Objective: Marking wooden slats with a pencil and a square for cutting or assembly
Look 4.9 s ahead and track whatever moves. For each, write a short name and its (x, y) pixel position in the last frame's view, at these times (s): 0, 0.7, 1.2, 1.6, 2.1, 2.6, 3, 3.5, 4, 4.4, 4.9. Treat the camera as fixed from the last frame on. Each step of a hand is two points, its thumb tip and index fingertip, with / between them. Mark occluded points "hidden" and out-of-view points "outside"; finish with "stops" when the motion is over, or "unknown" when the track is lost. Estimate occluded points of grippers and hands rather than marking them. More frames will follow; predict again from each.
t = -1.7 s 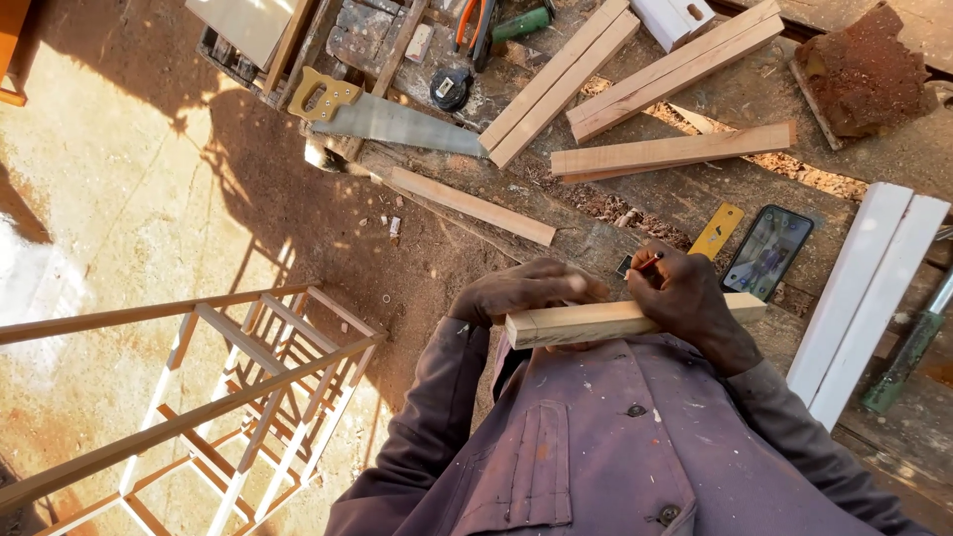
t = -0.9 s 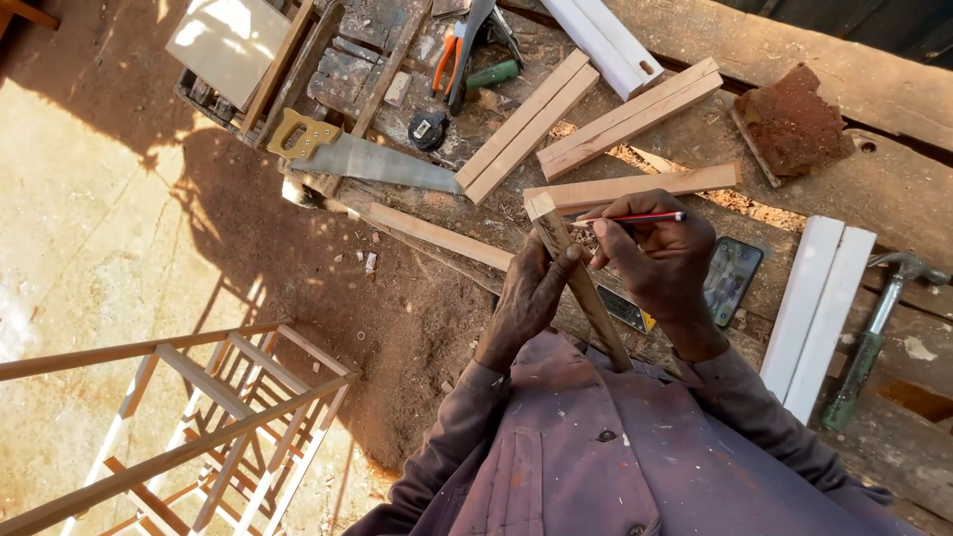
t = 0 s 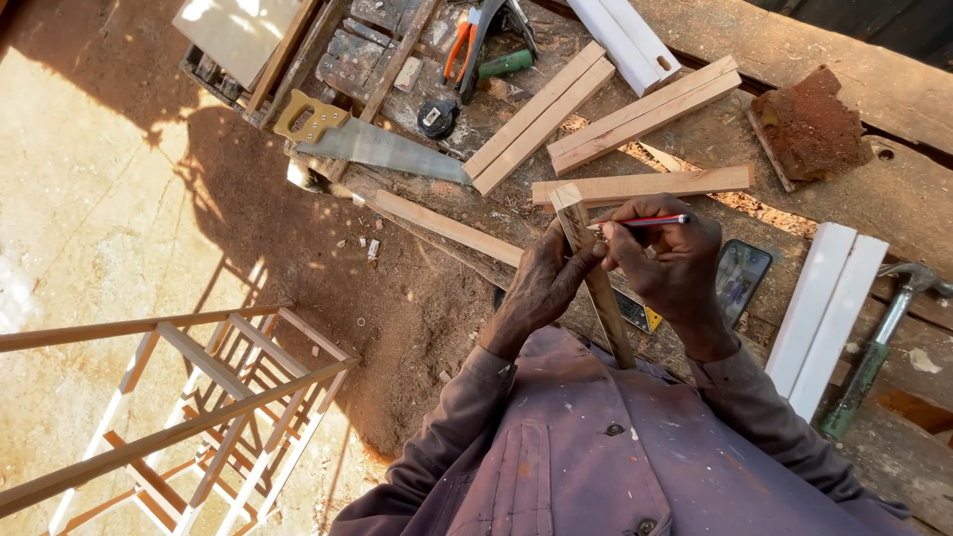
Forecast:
pale wooden slat: (593, 277) (599, 276) (562, 250) (568, 252) (578, 255) (582, 263) (519, 198) (513, 220) (513, 213) (507, 224) (510, 223)
red pencil: (642, 222) (668, 164) (636, 234) (635, 243) (641, 228) (646, 204) (666, 259) (618, 303) (613, 290) (634, 303) (616, 295)
left hand: (603, 243)/(587, 246) (620, 262)/(602, 230) (571, 259)/(577, 219) (575, 260)/(581, 220) (582, 269)/(584, 229) (596, 273)/(594, 236) (558, 234)/(541, 230) (498, 212)/(528, 212) (498, 199)/(525, 217) (485, 210)/(527, 234) (491, 205)/(529, 232)
right hand: (609, 222)/(616, 220) (625, 166)/(636, 162) (607, 244)/(608, 244) (603, 248)/(605, 247) (609, 232)/(611, 229) (613, 208)/(617, 205) (638, 261)/(642, 257) (594, 314)/(592, 311) (590, 302)/(588, 303) (607, 311)/(606, 305) (592, 307)/(590, 306)

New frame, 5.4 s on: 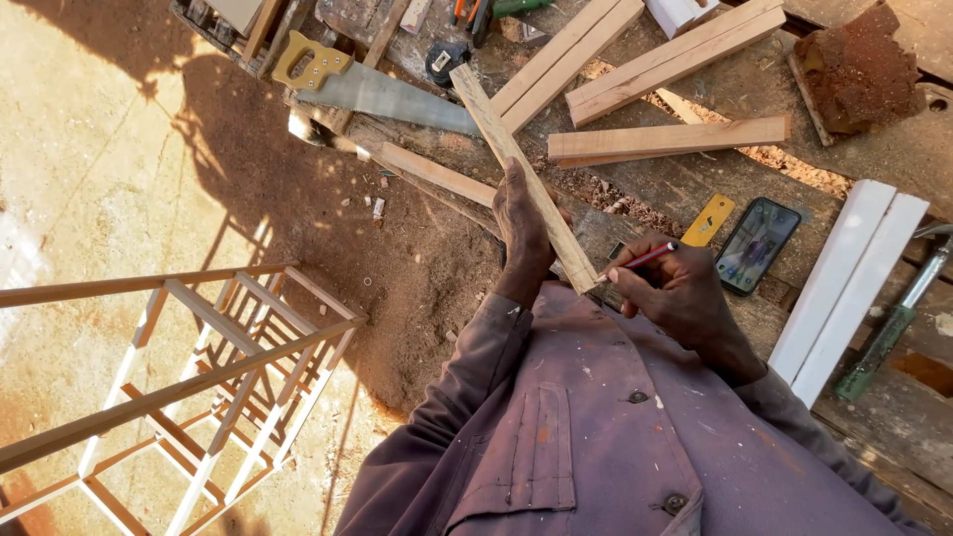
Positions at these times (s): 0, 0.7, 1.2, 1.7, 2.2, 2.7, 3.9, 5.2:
pale wooden slat: (524, 179) (524, 190) (532, 199) (525, 201) (527, 201) (525, 211) (619, 225) (614, 224)
red pencil: (639, 261) (657, 265) (641, 262) (639, 271) (635, 259) (645, 268) (717, 123) (708, 149)
left hand: (505, 157)/(546, 190) (501, 169)/(530, 185) (511, 179)/(544, 191) (500, 179)/(533, 187) (509, 182)/(541, 192) (498, 188)/(533, 195) (651, 254)/(626, 198) (652, 223)/(606, 175)
right hand: (613, 273)/(612, 268) (630, 275)/(629, 271) (613, 262)/(616, 254) (612, 270)/(616, 260) (604, 261)/(612, 253) (617, 272)/(620, 266) (678, 129)/(685, 122) (668, 145)/(676, 140)

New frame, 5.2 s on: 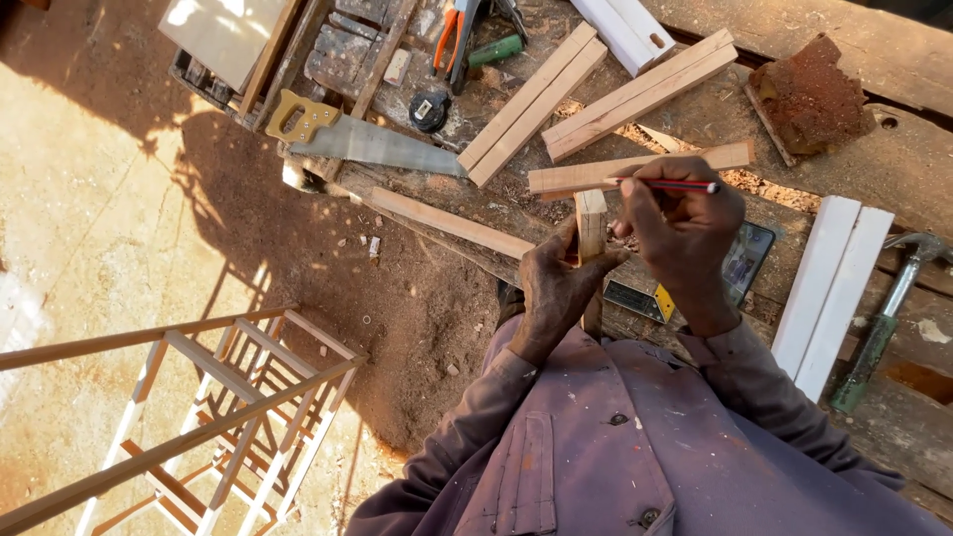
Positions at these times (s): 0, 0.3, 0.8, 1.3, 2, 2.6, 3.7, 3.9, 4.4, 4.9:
pale wooden slat: (591, 256) (570, 226) (570, 228) (569, 227) (489, 231) (441, 235) (401, 142) (408, 165) (406, 178) (395, 38)
pale wooden slat: (451, 223) (451, 223) (451, 223) (451, 223) (451, 223) (451, 223) (401, 123) (404, 136) (407, 158) (407, 37)
red pencil: (666, 185) (681, 191) (648, 221) (645, 221) (661, 241) (703, 223) (692, 221) (686, 224) (684, 222) (691, 237)
left hand: (625, 253)/(580, 210) (604, 236)/(561, 205) (605, 234)/(572, 201) (597, 233)/(567, 197) (523, 226)/(519, 242) (449, 209)/(441, 229) (416, 132)/(389, 131) (412, 156)/(417, 156) (433, 162)/(399, 157) (408, 84)/(406, 82)
right hand: (630, 182)/(636, 178) (644, 187)/(652, 195) (615, 226)/(618, 220) (609, 225)/(613, 220) (635, 244)/(638, 258) (675, 225)/(679, 230) (669, 229)/(673, 233) (662, 232)/(669, 236) (662, 229)/(666, 233) (670, 244)/(671, 248)

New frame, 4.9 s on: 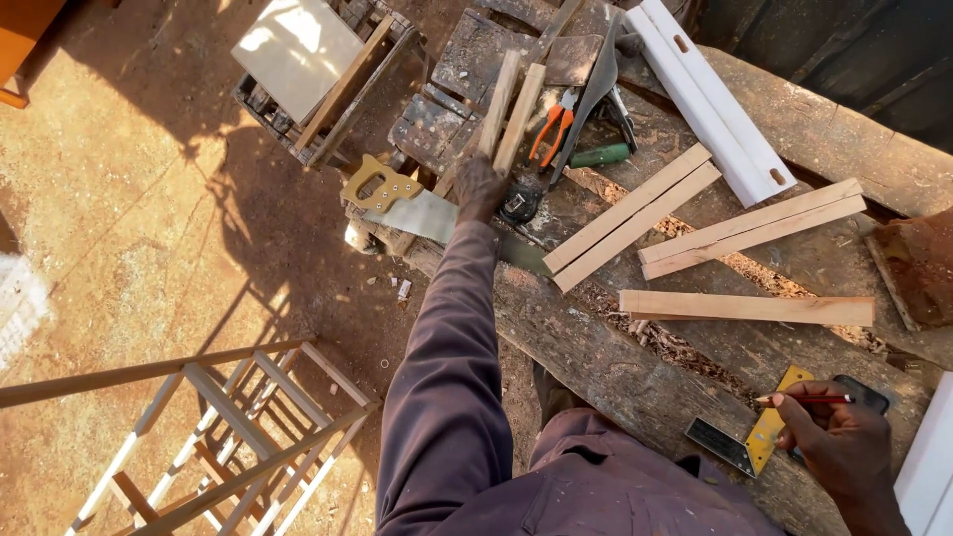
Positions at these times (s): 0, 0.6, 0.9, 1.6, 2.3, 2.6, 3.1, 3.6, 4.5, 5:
pale wooden slat: (493, 127) (497, 150) stops
pale wooden slat: (512, 134) (514, 160) stops
pinkish wooden slat: (746, 307) (746, 307) (746, 307) (759, 314) (718, 367) (760, 378) (768, 328) (748, 326) (702, 348) (683, 341)
red pencil: (806, 399) (899, 415) (951, 480) (925, 479) (865, 446) (840, 452) (816, 481) (824, 465) (829, 491) (839, 489)
left hand: (496, 170)/(493, 167) (631, 364)/(630, 356) (682, 331)/(681, 309) (653, 323)/(658, 299) (699, 407)/(692, 397) (735, 429)/(726, 403) (734, 373)/(736, 359) (719, 365)/(716, 352) (677, 348)/(720, 383) (660, 339)/(705, 372)
right hand: (780, 401)/(778, 404) (865, 408)/(871, 410) (912, 462)/(920, 461) (895, 469)/(901, 465) (833, 442)/(839, 438) (804, 450)/(810, 442) (786, 480)/(786, 472) (788, 459)/(788, 454) (793, 477)/(797, 469) (801, 474)/(807, 472)

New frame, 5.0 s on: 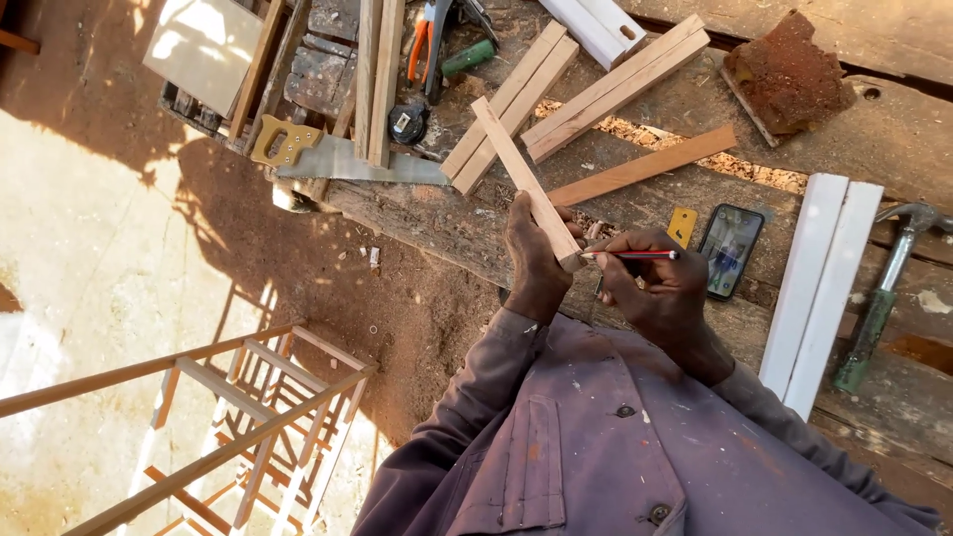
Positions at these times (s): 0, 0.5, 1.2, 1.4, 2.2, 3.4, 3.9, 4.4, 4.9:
pinkish wooden slat: (526, 183) (519, 177) (596, 281) (594, 232) (591, 252) (600, 257) (557, 216) (568, 220) (581, 223)
red pencil: (631, 255) (652, 252) (635, 231) (641, 201) (660, 182) (694, 136) (631, 202) (636, 190) (648, 164)
left hand: (519, 192)/(564, 213) (515, 187)/(555, 216) (522, 224)/(599, 247) (618, 263)/(595, 236) (597, 208)/(587, 180) (631, 241)/(605, 210) (578, 227)/(554, 195) (583, 225)/(564, 202) (596, 236)/(578, 199)
right hand: (602, 252)/(606, 248) (629, 253)/(630, 251) (617, 235)/(614, 236) (616, 205)/(617, 203) (627, 176)/(636, 173) (648, 139)/(662, 132) (600, 210)/(604, 206) (604, 196)/(608, 193) (613, 165)/(617, 165)

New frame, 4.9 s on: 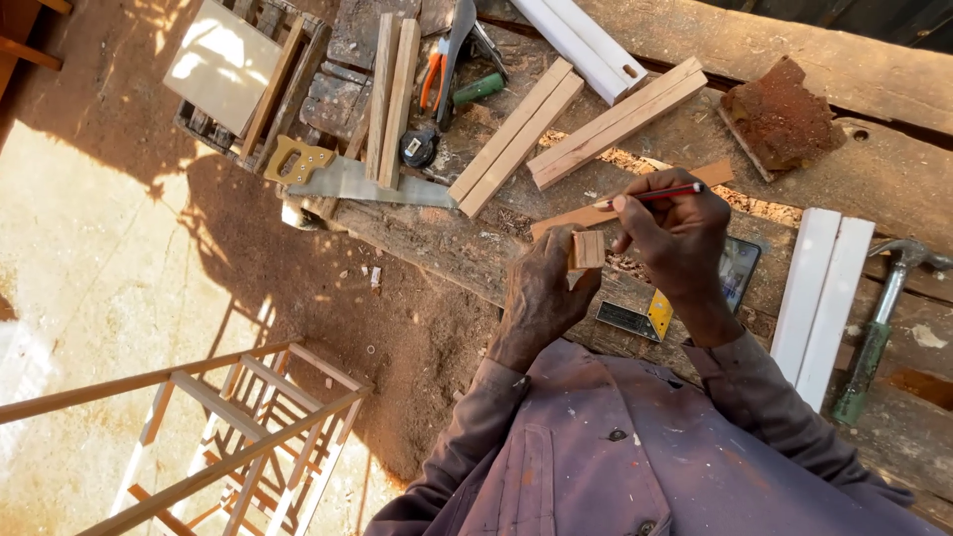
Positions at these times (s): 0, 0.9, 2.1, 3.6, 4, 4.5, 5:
pinkish wooden slat: (587, 250) (496, 216) (512, 235) (546, 243) (590, 321) (579, 275) (583, 273)
red pencil: (652, 197) (605, 293) (615, 301) (575, 280) (608, 219) (658, 209) (653, 201)
left hand: (601, 263)/(584, 227) (496, 222)/(521, 224) (500, 227)/(532, 238) (550, 256)/(576, 267) (623, 297)/(627, 265) (584, 237)/(602, 252) (594, 232)/(604, 253)
right hand: (619, 197)/(623, 196) (585, 304)/(584, 301) (589, 306)/(591, 299) (542, 282)/(546, 278) (589, 249)/(586, 241) (627, 209)/(635, 207) (623, 195)/(629, 194)

